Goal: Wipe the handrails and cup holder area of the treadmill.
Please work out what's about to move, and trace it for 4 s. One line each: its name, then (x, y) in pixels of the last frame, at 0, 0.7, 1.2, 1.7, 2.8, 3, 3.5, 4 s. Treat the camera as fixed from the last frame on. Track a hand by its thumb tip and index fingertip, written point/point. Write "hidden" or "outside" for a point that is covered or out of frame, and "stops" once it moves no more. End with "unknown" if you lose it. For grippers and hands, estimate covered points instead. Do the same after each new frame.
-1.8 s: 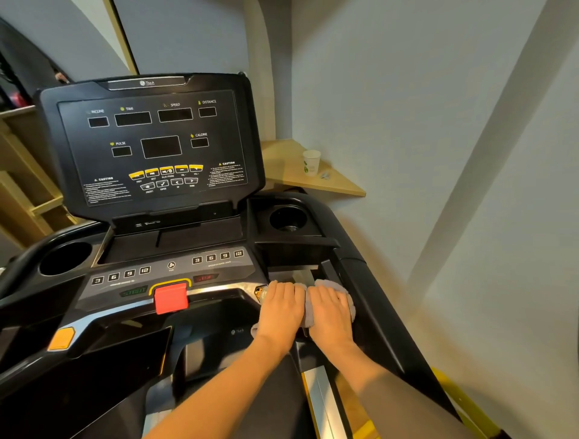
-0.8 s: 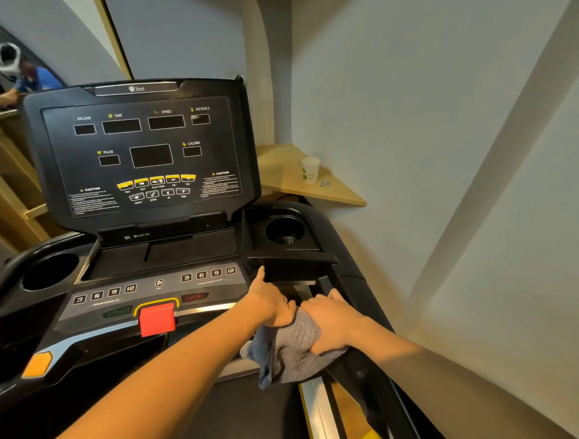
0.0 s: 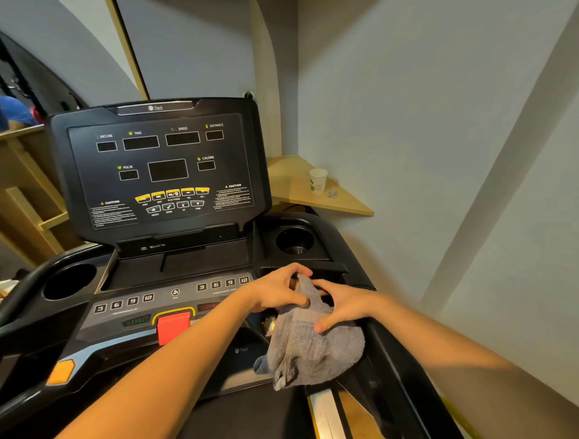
gray towel: (309, 337) (265, 251) (151, 211) outside outside outside (14, 363) outside
left hand: (306, 305)/(313, 275) (227, 196)/(239, 174) (77, 162)/(82, 132) outside outside outside outside outside
right hand: (311, 331)/(306, 286) (282, 192)/(278, 169) (159, 147)/(146, 120) outside outside outside outside outside

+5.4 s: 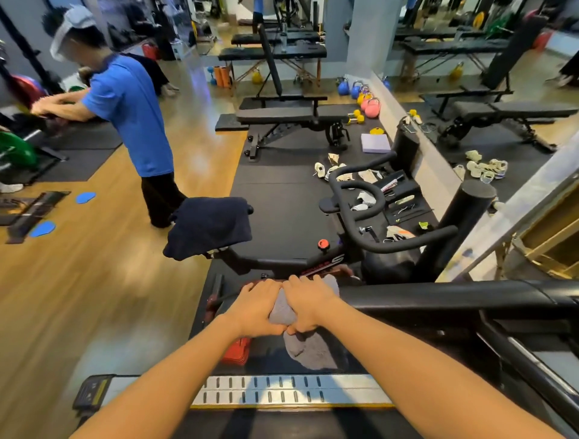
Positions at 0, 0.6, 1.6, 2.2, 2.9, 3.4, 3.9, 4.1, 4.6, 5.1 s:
gray towel: (306, 324) (279, 324) (460, 326) (475, 322) outside outside outside (565, 389) (546, 372) (566, 381)
left hand: (290, 327)/(287, 292) (268, 331)/(267, 296) (458, 331)/(447, 282) (452, 315)/(455, 293) outside outside (546, 384)/(565, 381) (554, 403)/outside (500, 365)/(535, 353) (542, 386)/(567, 377)
right hand: (286, 333)/(287, 291) (277, 333)/(275, 290) (454, 329)/(458, 278) (480, 315)/(467, 293) outside outside outside (559, 421)/outside (520, 380)/(551, 375) (564, 389)/outside

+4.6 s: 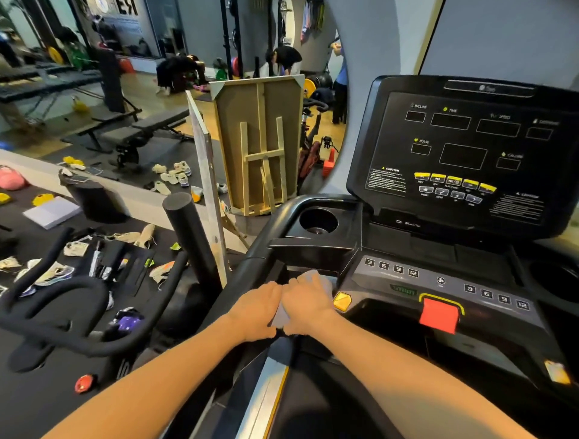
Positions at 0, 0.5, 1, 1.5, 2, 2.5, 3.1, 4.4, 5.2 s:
gray towel: (294, 303) (302, 300) (331, 225) (332, 228) (314, 230) (312, 157) (304, 195) (337, 213) (322, 219)
left hand: (279, 327)/(283, 297) (299, 316)/(301, 296) (276, 244)/(257, 222) (276, 252)/(256, 230) (276, 251)/(255, 228) stops
right hand: (291, 325)/(297, 303) (304, 307)/(306, 290) (342, 205)/(341, 200) (313, 245)/(318, 240) (278, 225)/(276, 220) (300, 167)/(296, 158) (283, 205)/(287, 194) (329, 214)/(331, 218) (302, 213)/(316, 218)

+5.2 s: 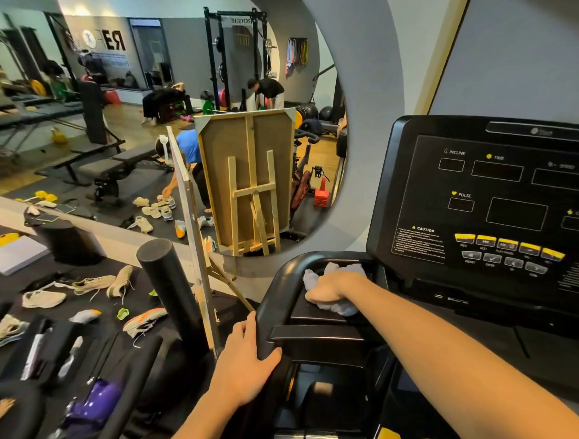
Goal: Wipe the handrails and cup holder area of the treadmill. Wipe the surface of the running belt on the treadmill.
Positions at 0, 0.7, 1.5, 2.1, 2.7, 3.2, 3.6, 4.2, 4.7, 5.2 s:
gray towel: (335, 288) (345, 291) (341, 289) (373, 260) (455, 217) outside outside outside outside outside
left hand: (280, 341)/(251, 303) (281, 341)/(252, 302) (281, 343)/(253, 306) (379, 207)/(359, 196) (426, 131)/(418, 122) outside outside outside outside outside
right hand: (309, 284)/(326, 285) (327, 302)/(340, 307) (330, 277)/(334, 276) (369, 229)/(358, 229) (524, 202)/(494, 181) outside unknown

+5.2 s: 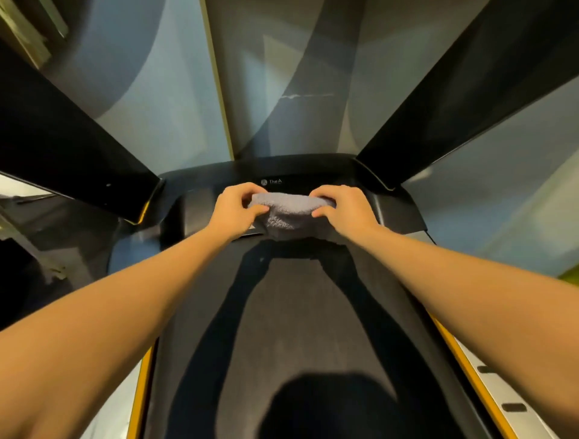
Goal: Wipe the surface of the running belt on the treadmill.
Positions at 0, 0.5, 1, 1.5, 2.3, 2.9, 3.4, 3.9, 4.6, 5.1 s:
gray towel: (289, 213) (292, 285) (290, 254) (336, 242) (368, 273) (377, 300) (373, 307) (369, 303) (241, 313) (206, 275)
left hand: (265, 215)/(267, 205) (296, 317)/(284, 277) (301, 268)/(286, 244) (355, 258)/(350, 236) (383, 305)/(386, 275) (387, 338)/(387, 306) (342, 353)/(342, 317) (354, 341)/(357, 300) (212, 367)/(218, 322) (194, 311)/(191, 277)
right hand: (314, 219)/(309, 207) (291, 327)/(294, 282) (304, 271)/(294, 246) (362, 253)/(352, 234) (401, 296)/(393, 270) (388, 332)/(385, 291) (363, 327)/(354, 301) (371, 333)/(376, 293) (225, 352)/(223, 321) (203, 301)/(195, 274)

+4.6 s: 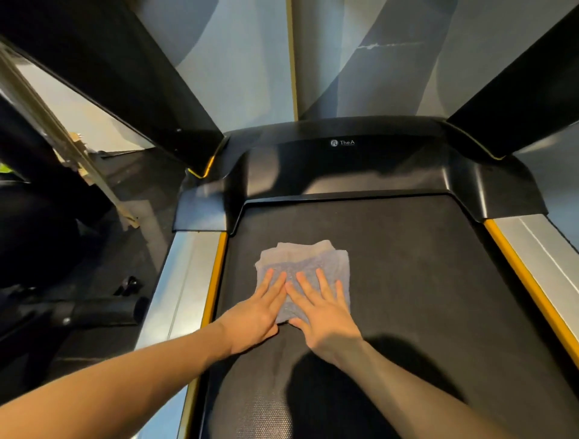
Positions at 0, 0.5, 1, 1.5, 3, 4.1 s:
gray towel: (303, 281) (267, 237) (352, 218) (456, 249) (539, 416) outside
left hand: (269, 332)/(278, 287) (252, 271)/(252, 236) (356, 251)/(353, 219) (454, 283)/(453, 251) outside/(533, 418) outside
right hand: (286, 319)/(284, 287) (263, 263)/(256, 234) (371, 239)/(360, 216) (478, 275)/(462, 246) outside/(560, 416) outside

